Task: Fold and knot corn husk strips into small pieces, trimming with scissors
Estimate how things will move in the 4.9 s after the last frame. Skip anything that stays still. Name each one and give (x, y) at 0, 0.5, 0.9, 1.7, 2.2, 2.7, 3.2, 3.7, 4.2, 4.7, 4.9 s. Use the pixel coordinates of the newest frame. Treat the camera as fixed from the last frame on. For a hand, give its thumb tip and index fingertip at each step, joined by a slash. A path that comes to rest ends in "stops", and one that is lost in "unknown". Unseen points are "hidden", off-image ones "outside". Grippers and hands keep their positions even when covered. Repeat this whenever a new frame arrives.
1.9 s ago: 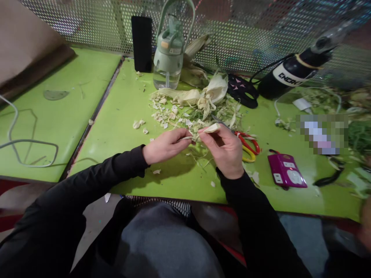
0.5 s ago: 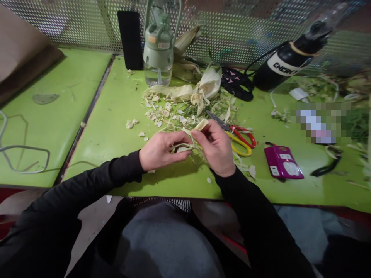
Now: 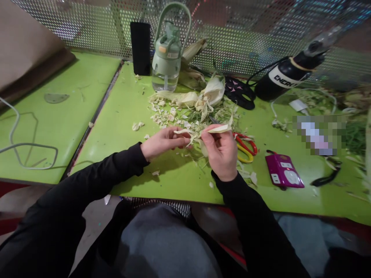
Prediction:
knotted corn husk strips: (196, 137) (193, 137) (192, 137) (190, 137) (190, 136) (188, 133) (190, 136) (191, 135) (191, 134) (185, 130) (186, 131)
left hand: (191, 140)/(189, 138) (190, 142)/(188, 142) (189, 139)/(185, 142) (187, 138)/(186, 138) (185, 134)/(184, 140) (189, 137)/(184, 137) (187, 136)/(186, 139) (190, 138)/(184, 136) (189, 137)/(182, 131) (183, 130)/(188, 127) (186, 132)/(189, 129)
right hand: (202, 132)/(203, 132) (194, 136)/(197, 137) (197, 135)/(196, 135) (192, 135)/(193, 138) (194, 131)/(195, 138) (199, 129)/(195, 142) (195, 135)/(196, 138) (218, 125)/(216, 128) (196, 139)/(196, 135) (192, 145)/(197, 132) (204, 137)/(203, 136)

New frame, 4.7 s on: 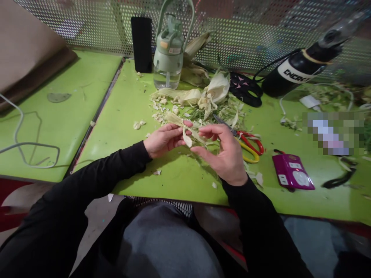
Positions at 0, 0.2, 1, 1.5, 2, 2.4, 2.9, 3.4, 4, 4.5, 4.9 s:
knotted corn husk strips: (187, 129) (188, 130) (192, 136) (190, 125) (188, 127) (187, 131) (190, 134) (187, 136) (191, 136) (190, 132) (189, 136)
left hand: (185, 129)/(190, 126) (188, 131)/(191, 128) (192, 135)/(185, 132) (190, 129)/(183, 117) (189, 129)/(188, 124) (189, 134)/(191, 130) (187, 133)/(192, 129) (186, 134)/(190, 129) (190, 141)/(189, 130) (188, 136)/(185, 127) (186, 139)/(184, 133)
right hand: (194, 144)/(199, 131) (207, 136)/(206, 135) (186, 153)/(178, 153) (193, 144)/(191, 145) (194, 137)/(196, 132) (183, 148)/(188, 143) (193, 145)/(188, 145) (192, 147)/(188, 148) (194, 138)/(195, 141) (189, 139)/(192, 136) (190, 143)/(189, 143)

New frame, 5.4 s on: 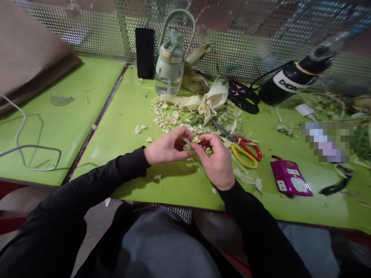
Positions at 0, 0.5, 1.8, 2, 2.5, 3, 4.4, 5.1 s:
knotted corn husk strips: (192, 142) (195, 136) (197, 146) (199, 161) (199, 155) (201, 165) (190, 142) (192, 145)
left hand: (191, 154)/(190, 141) (195, 143)/(187, 135) (192, 150)/(190, 151) (194, 164)/(195, 167) (194, 159)/(194, 162) (204, 165)/(201, 164) (191, 152)/(187, 140) (193, 149)/(189, 142)
right hand: (191, 143)/(196, 142) (192, 141)/(194, 141) (199, 140)/(195, 135) (192, 142)/(187, 144) (199, 138)/(198, 142) (208, 149)/(197, 141) (192, 147)/(194, 146) (192, 148)/(195, 147)

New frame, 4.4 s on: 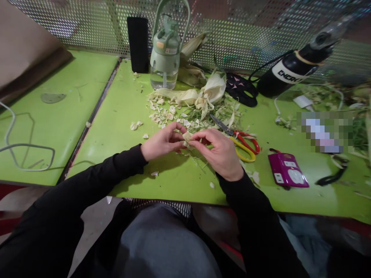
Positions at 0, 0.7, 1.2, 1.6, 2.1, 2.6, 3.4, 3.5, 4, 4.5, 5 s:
knotted corn husk strips: (187, 137) (189, 140) (190, 145) (188, 142) (188, 140) (188, 143) (187, 142) (187, 141) (189, 142) (188, 147) (191, 143)
left hand: (188, 147)/(184, 135) (190, 144)/(185, 137) (187, 147)/(186, 143) (189, 144)/(186, 139) (191, 143)/(184, 138) (187, 145)/(184, 141) (189, 143)/(184, 139) (187, 141)/(182, 137) (189, 148)/(185, 141) stops
right hand: (189, 142)/(191, 141) (189, 143)/(192, 142) (192, 145)/(194, 148) (193, 142)/(193, 145) (192, 142)/(190, 142) (192, 144)/(192, 147) (193, 142)/(191, 145) (192, 142)/(191, 145) (193, 143)/(193, 145) stops

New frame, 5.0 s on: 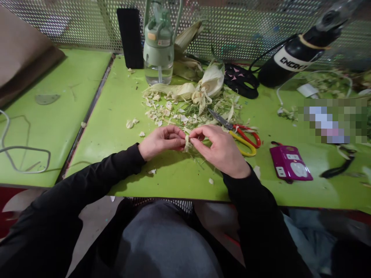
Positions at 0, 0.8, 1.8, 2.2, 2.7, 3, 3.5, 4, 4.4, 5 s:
knotted corn husk strips: (187, 139) (185, 139) (187, 135) (190, 133) (191, 132) (189, 134) (190, 146) (188, 139) (186, 140) (187, 136)
left hand: (187, 144)/(183, 139) (186, 138)/(181, 136) (189, 136)/(181, 133) (185, 134)/(180, 133) (181, 131)/(180, 130) (187, 145)/(181, 147) (194, 164)/(189, 165) (192, 145)/(183, 150) (188, 147)/(184, 152) (182, 141)/(185, 151)
right hand: (192, 138)/(191, 140) (188, 137)/(192, 134) (190, 129)/(188, 130) (194, 126)/(195, 130) (200, 123)/(201, 127) (192, 128)/(194, 131) (192, 130)/(194, 134) (190, 130)/(191, 133) (189, 132)/(190, 135) (191, 129)/(192, 133)

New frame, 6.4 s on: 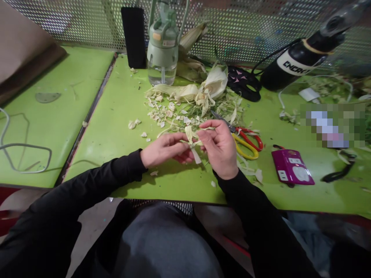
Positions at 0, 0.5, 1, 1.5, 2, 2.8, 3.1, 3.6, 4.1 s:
knotted corn husk strips: (192, 142) (187, 134) (188, 133) (186, 131) (189, 136) (194, 148) (194, 146) (190, 136) (188, 133)
left hand: (190, 147)/(189, 147) (183, 137)/(180, 136) (183, 137)/(185, 135) (189, 133)/(184, 137) (191, 138)/(182, 142) (198, 154)/(186, 160) (195, 152)/(187, 158) (188, 141)/(185, 139) (188, 140)/(182, 137)
right hand: (198, 129)/(200, 129) (184, 143)/(190, 134) (187, 142)/(191, 149) (194, 137)/(191, 136) (191, 145)/(195, 157) (198, 135)/(201, 148) (196, 133)/(197, 146) (194, 129)/(197, 130) (190, 135)/(192, 141)

